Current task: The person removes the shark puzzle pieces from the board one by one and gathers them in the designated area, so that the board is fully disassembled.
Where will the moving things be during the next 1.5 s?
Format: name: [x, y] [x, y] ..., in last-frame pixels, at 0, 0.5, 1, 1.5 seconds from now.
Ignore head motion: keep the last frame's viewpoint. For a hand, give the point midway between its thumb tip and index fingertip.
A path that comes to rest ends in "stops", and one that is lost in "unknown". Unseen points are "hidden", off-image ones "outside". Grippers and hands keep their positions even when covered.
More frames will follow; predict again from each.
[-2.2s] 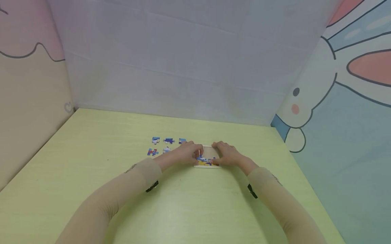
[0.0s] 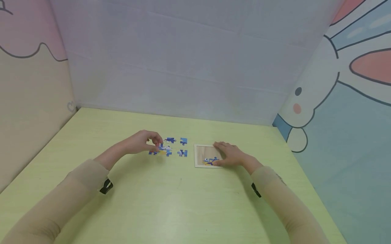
blue and yellow corner puzzle piece: [163, 150] [154, 158] [151, 162] [152, 162]
left hand: [160, 148] [151, 155] [149, 160] [150, 158]

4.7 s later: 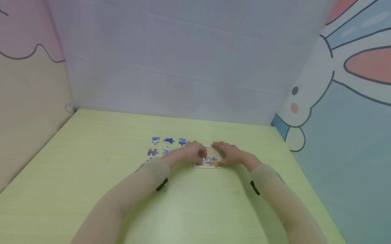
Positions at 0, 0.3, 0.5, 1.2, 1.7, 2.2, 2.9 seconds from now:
blue, white and yellow edge puzzle piece: [207, 162] [206, 160] [205, 159] [198, 156] [185, 155] [170, 160] [165, 164]
left hand: [203, 161] [202, 161] [201, 159] [192, 156] [180, 156] [166, 160] [161, 163]

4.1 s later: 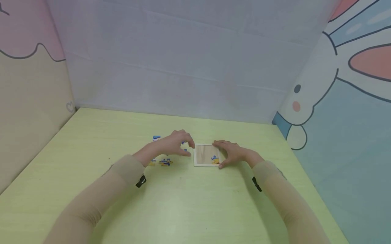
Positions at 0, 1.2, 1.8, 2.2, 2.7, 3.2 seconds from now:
left hand: [191, 152] [212, 158] [212, 159] [212, 158] [211, 156] [209, 155]

